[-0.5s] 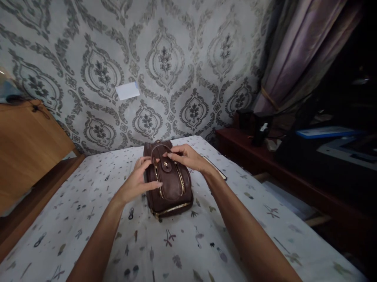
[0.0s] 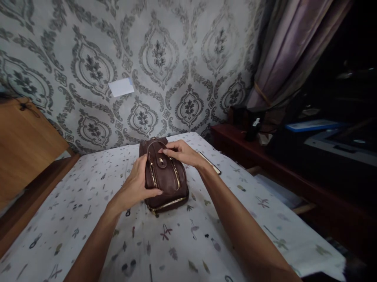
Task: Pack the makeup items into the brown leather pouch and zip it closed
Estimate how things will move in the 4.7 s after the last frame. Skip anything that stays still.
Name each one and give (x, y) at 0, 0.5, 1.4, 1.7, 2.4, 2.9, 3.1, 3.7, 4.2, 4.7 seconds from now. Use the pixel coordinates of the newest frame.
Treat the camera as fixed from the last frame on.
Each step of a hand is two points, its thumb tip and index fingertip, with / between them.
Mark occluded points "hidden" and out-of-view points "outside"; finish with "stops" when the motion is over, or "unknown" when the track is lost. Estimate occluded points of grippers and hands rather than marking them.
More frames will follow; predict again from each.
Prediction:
left hand: (161, 189)/(151, 153) (163, 184)/(152, 157) (161, 188)/(177, 179) (163, 188)/(176, 179) (163, 188)/(176, 180) (168, 190)/(176, 181) (169, 190)/(176, 181) (169, 191)/(175, 182) (171, 192)/(175, 182) (168, 191)/(174, 181)

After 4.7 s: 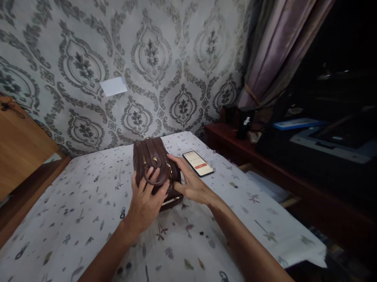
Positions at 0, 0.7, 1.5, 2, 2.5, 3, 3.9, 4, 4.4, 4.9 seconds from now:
left hand: (162, 191)/(169, 181) (159, 188)/(162, 179) (142, 168)/(144, 161) (141, 160)/(141, 170) (143, 161)/(141, 172) (143, 162)/(144, 171) (145, 168)/(146, 174) stops
right hand: (173, 182)/(166, 155) (166, 183)/(168, 157) (160, 185)/(170, 156) (160, 181)/(170, 156) (160, 181)/(169, 157) (160, 182)/(169, 157) (167, 170)/(167, 160) (168, 166)/(166, 163) (168, 161)/(170, 163) (168, 164)/(170, 167)

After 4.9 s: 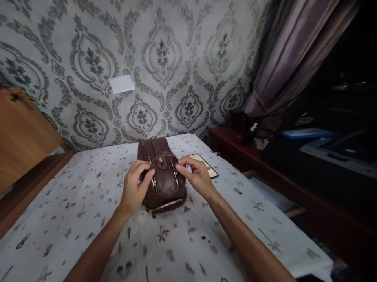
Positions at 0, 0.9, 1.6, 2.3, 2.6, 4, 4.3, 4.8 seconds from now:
left hand: (153, 169)/(154, 172) (154, 171)/(154, 175) (154, 169)/(157, 168) (153, 174)/(154, 175) (154, 175)/(155, 178) (154, 181)/(156, 182) stops
right hand: (175, 165)/(177, 168) (177, 166)/(177, 169) (175, 173)/(174, 167) (173, 174)/(170, 169) (174, 175)/(171, 169) (179, 175)/(174, 169) (181, 179)/(176, 172) (179, 179)/(176, 175)

